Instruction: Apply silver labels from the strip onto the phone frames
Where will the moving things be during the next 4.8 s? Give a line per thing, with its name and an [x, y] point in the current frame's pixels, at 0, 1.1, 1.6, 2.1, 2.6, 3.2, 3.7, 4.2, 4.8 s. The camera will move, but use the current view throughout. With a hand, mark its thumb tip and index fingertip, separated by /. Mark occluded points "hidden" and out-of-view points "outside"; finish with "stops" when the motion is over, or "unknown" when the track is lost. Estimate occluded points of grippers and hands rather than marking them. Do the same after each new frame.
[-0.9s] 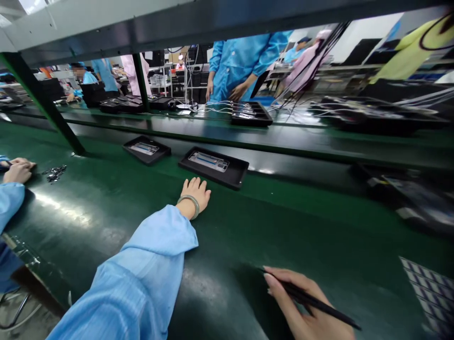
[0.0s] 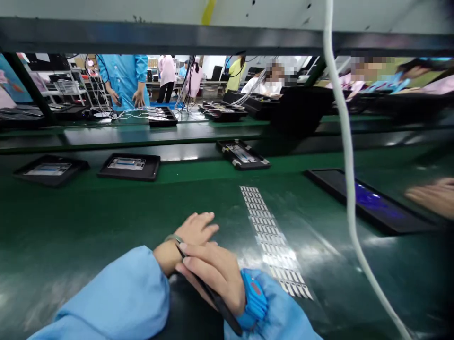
black tweezers: [209, 289] [342, 295] [329, 290] [323, 289] [344, 297] [348, 304] [345, 304] [357, 309] [362, 312]
left hand: [214, 244]/[218, 227] [291, 335]/[297, 313] [291, 334]/[297, 313] [291, 334]/[297, 312] [288, 313]/[281, 285] [288, 298]/[280, 293] [287, 296]/[277, 295] [291, 296]/[275, 291] [298, 316]/[280, 293]
right hand: [183, 269]/[179, 265] [312, 277]/[321, 281] [299, 277]/[306, 279] [293, 275]/[301, 278] [310, 277]/[318, 281] [317, 283]/[323, 287] [314, 284]/[320, 286] [323, 283]/[327, 286] [325, 284]/[330, 288]

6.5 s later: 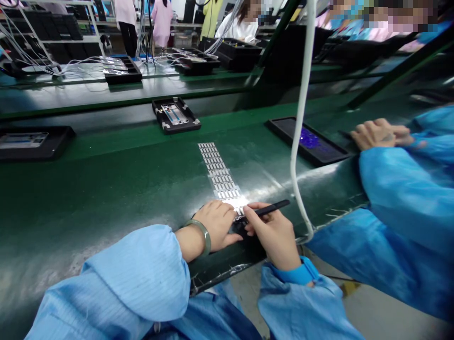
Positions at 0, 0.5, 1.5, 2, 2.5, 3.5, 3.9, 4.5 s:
taped black tray with phone frame: [176, 115] [176, 115] [176, 115] [176, 115] [160, 120] [163, 244] stops
black tweezers: [262, 211] [272, 209] [207, 194] [217, 193] [227, 192] [198, 183] [160, 183] [161, 188]
small silver label: hidden hidden [177, 210] [183, 203] [189, 197] [170, 191] [139, 200] [139, 207]
left hand: [242, 240]/[236, 218] [242, 239]/[238, 215] [175, 214]/[174, 220] [162, 141]/[160, 129] [155, 141]/[156, 138] [152, 313]/[165, 288] [136, 222]/[136, 217] [137, 221]/[138, 217]
right hand: [242, 207]/[247, 206] [250, 203]/[256, 201] [187, 195]/[191, 195] unknown

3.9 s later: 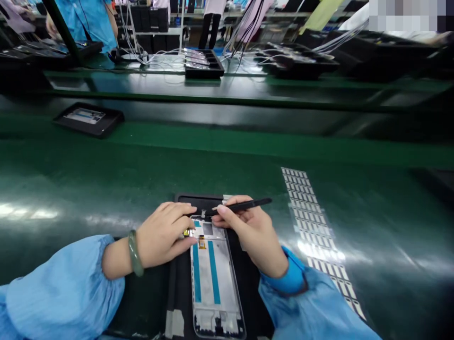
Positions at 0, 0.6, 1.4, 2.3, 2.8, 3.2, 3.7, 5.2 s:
black tweezers: [238, 207] [236, 213] [235, 213] [233, 213] [251, 210] [239, 209] [233, 212] [232, 214]
left hand: [196, 238]/[194, 231] [196, 236]/[196, 230] [196, 237]/[196, 230] [194, 234]/[202, 227] [198, 242]/[205, 227] [198, 243]/[204, 225] stops
right hand: [219, 206]/[227, 204] [214, 214]/[220, 214] [212, 213]/[220, 214] [212, 214]/[219, 215] [228, 205]/[235, 205] [214, 207]/[221, 205] [212, 213]/[216, 209] [212, 214]/[214, 210]

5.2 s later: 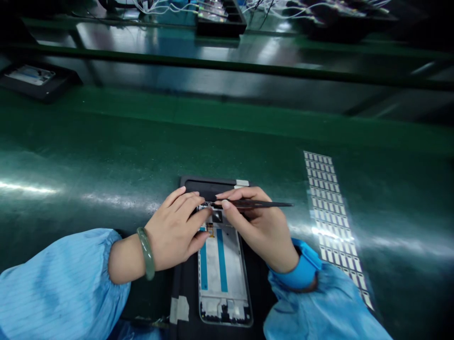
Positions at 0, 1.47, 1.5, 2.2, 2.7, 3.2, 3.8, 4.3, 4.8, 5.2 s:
left hand: [207, 230]/[212, 211] [208, 231]/[212, 211] [208, 230]/[212, 211] [208, 230]/[213, 210] [208, 229]/[213, 210] [208, 230]/[212, 209] [209, 232]/[212, 210] [211, 241]/[213, 209] stops

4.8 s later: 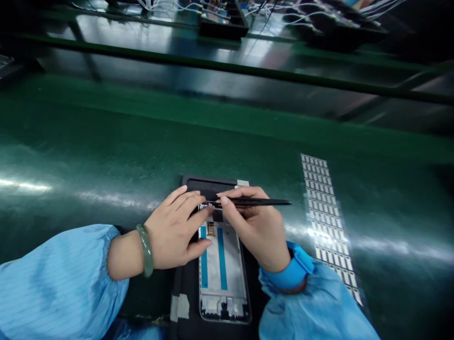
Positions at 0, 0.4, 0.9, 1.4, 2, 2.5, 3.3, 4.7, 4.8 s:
black tweezers: [250, 202] [250, 201] [247, 206] [252, 200] [247, 200] [259, 196] [245, 201] [244, 199] [242, 201]
left hand: [211, 241]/[214, 209] [210, 239]/[213, 208] [208, 239]/[214, 209] [209, 237]/[214, 210] [209, 238]/[213, 209] [207, 236]/[212, 212] [205, 236]/[204, 213] stops

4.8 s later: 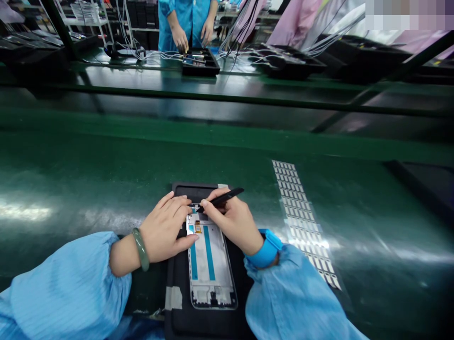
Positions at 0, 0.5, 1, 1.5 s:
left hand: [196, 236]/[193, 214] [196, 234]/[192, 215] [192, 226]/[193, 212] [192, 226]/[191, 211]

